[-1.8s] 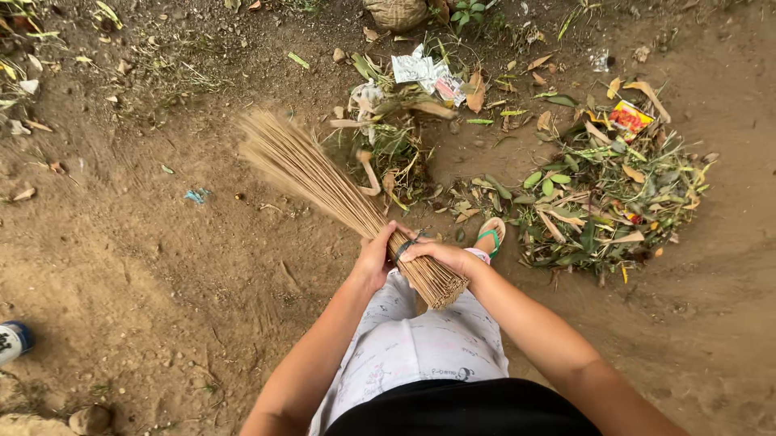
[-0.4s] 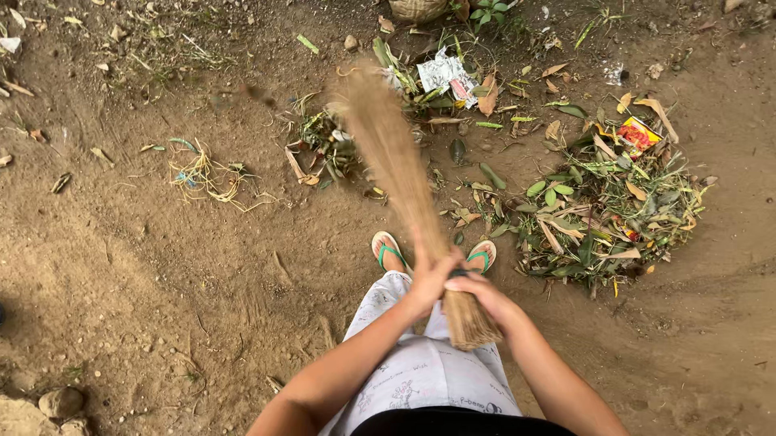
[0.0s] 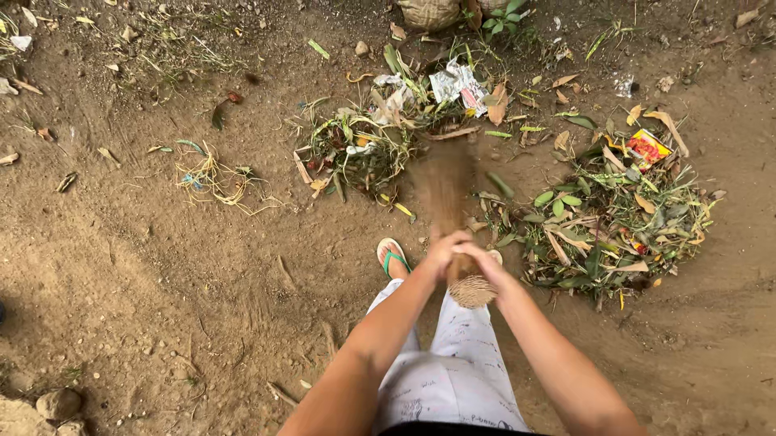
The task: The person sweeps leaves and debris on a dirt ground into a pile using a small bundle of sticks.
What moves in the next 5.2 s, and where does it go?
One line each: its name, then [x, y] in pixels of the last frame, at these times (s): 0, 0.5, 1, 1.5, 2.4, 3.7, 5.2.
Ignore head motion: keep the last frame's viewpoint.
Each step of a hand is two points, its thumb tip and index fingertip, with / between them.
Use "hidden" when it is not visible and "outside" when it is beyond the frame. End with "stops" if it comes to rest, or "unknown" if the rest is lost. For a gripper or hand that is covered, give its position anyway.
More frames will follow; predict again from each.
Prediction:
stick broom: [452, 218] [297, 146] [495, 185] [412, 179] [507, 155] [513, 70] [470, 192]
left hand: [469, 235]/[451, 217] [353, 196]/[314, 187] [401, 213]/[396, 198] [341, 237]/[340, 225] [363, 201]/[358, 188] [433, 133]/[421, 122] [331, 185]/[328, 172]
right hand: [458, 247]/[448, 256] [361, 224]/[355, 186] [508, 255]/[491, 252] [398, 229]/[409, 220] [480, 177]/[477, 184] [545, 147]/[546, 103] [494, 250]/[486, 253]

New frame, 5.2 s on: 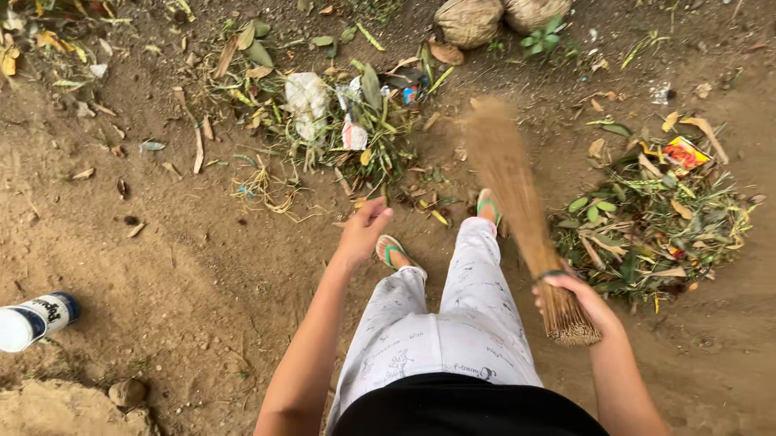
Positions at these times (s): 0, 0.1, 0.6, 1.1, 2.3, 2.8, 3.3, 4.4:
stick broom: [525, 218] [545, 236] [410, 218] [530, 283] [380, 296] [357, 258] [354, 269] [408, 227]
left hand: [388, 212]/[383, 199] [386, 218]/[382, 204] [363, 250]/[361, 237] [408, 268]/[405, 251] [369, 303]/[365, 290] [381, 285]/[386, 283] [377, 273]/[379, 269] [423, 245]/[423, 240]
right hand: [552, 278]/[541, 280] [544, 275]/[536, 279] [440, 274]/[444, 254] [515, 291]/[509, 299] [380, 298]/[378, 304] [374, 310]/[368, 317] [354, 293]/[353, 298] [395, 274]/[402, 264]

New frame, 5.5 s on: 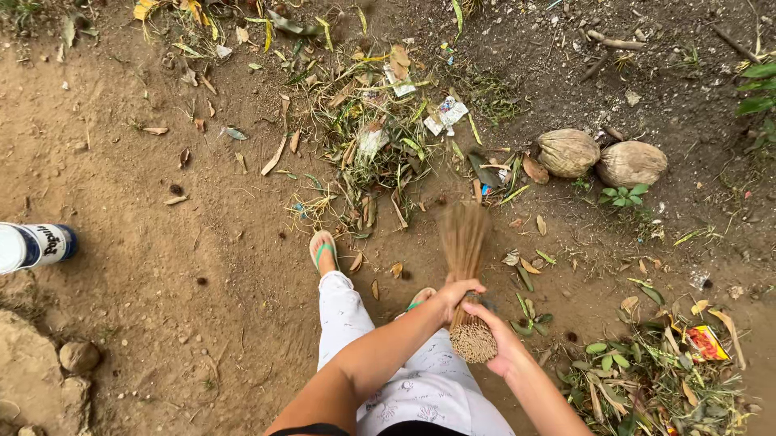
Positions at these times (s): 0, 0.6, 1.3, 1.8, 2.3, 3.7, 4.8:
stick broom: [466, 279] [333, 157] [370, 258] [277, 133] [463, 237] [525, 271] [367, 217]
left hand: [482, 286]/[469, 270] [353, 200]/[328, 175] [383, 257]/[387, 257] [316, 200]/[277, 168] [418, 220]/[414, 201] [422, 204]/[419, 183] [251, 243]/[248, 228]
right hand: [466, 303]/[460, 306] [340, 241]/[351, 214] [353, 265]/[344, 271] [307, 246]/[313, 219] [455, 299]/[448, 296] [518, 268]/[515, 275] [373, 241]/[373, 244]

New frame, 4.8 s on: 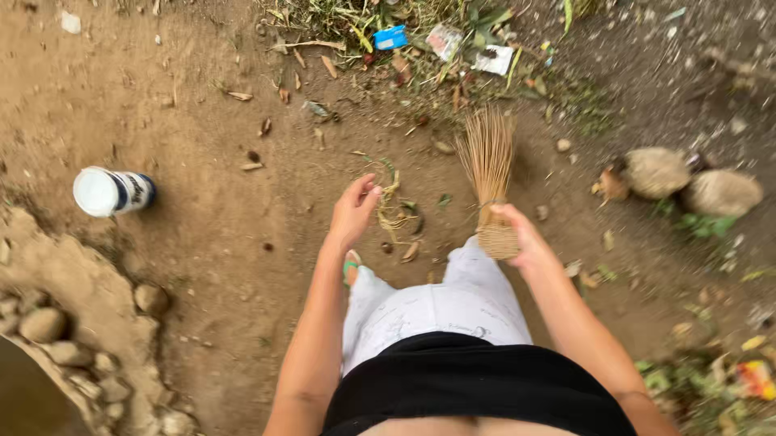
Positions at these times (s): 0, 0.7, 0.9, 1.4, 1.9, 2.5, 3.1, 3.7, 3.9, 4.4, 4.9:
stick broom: [491, 184] [513, 364] [476, 325] [447, 246] [500, 282] [407, 242] [361, 212] [334, 268] [307, 184] [255, 240] [278, 180]
left hand: [378, 192]/[371, 178] [398, 225]/[401, 209] [393, 235]/[395, 219] [397, 229]/[398, 211] [372, 238]/[373, 224] [311, 239]/[309, 224] [269, 300]/[265, 288] [225, 325]/[221, 315] [218, 328]/[216, 317] [205, 318]/[201, 307] [192, 330]/[188, 320]
right hand: [497, 208]/[490, 212] [519, 369]/[503, 366] [478, 307]/[471, 311] [470, 331]/[454, 324] [496, 278]/[488, 283] [450, 291]/[448, 296] [383, 201]/[387, 206] [345, 256]/[352, 260] [315, 192]/[327, 191] [284, 259]/[309, 251] [292, 210]/[306, 203]

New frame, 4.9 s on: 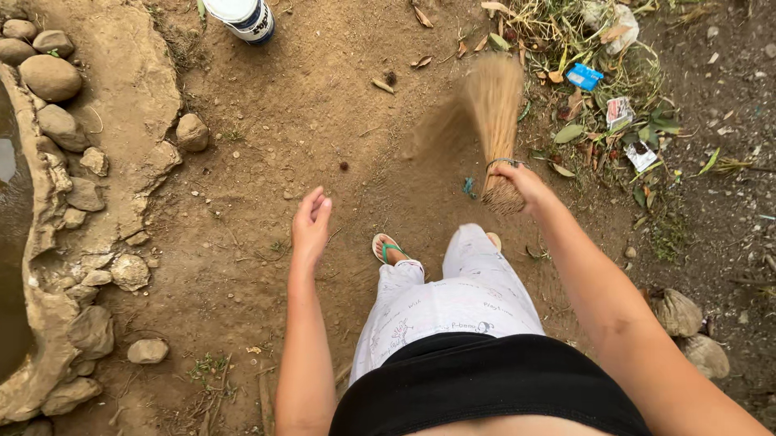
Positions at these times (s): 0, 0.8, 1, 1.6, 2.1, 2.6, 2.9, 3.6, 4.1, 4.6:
stick broom: [498, 133] [348, 151] [440, 53] [436, 35] [499, 8] [483, 97] [451, 35] [455, 44] [423, 57] outside
left hand: [329, 201]/[321, 187] [290, 154]/[282, 141] [288, 104]/[280, 91] [299, 51]/[299, 41] [274, 22]/[278, 12] [388, 25]/[396, 19] [424, 25]/[430, 24] [428, 66]/[414, 85] [434, 44]/[430, 60] outside
right hand: [494, 168]/[494, 168] [364, 157]/[366, 166] [471, 55]/[466, 63] [442, 78]/[441, 89] [447, 70]/[464, 68] [500, 103]/[478, 107] [448, 35]/[430, 43] [408, 39]/[410, 50] [401, 168]/[404, 171] [418, 178]/[422, 175]

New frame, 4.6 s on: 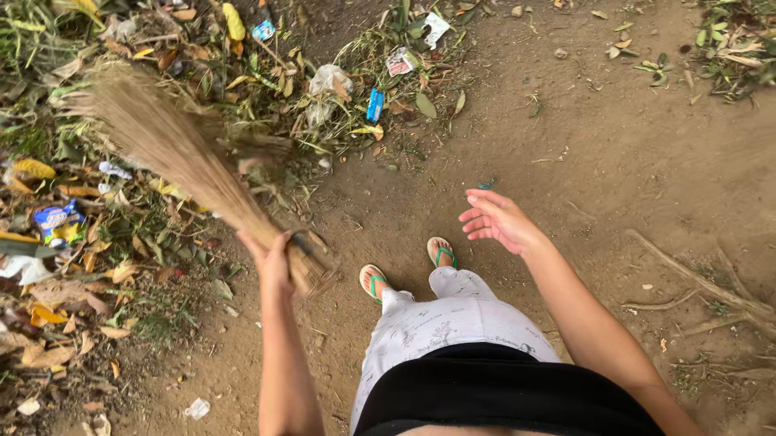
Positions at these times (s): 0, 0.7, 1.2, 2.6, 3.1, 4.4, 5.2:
stick broom: [209, 179] [387, 181] [437, 157] [486, 194] [520, 189] [542, 133] [358, 122]
left hand: [289, 236]/[242, 233] [409, 238]/[372, 213] [457, 213]/[415, 190] [491, 244]/[451, 207] [491, 201]/[479, 191] [413, 190]/[400, 188] [400, 177]/[387, 177]
right hand: [474, 198]/[466, 194] [558, 200]/[540, 193] [612, 179]/[590, 174] [480, 233]/[469, 231] [527, 205]/[515, 219] [547, 163]/[539, 179] [410, 157]/[400, 144]

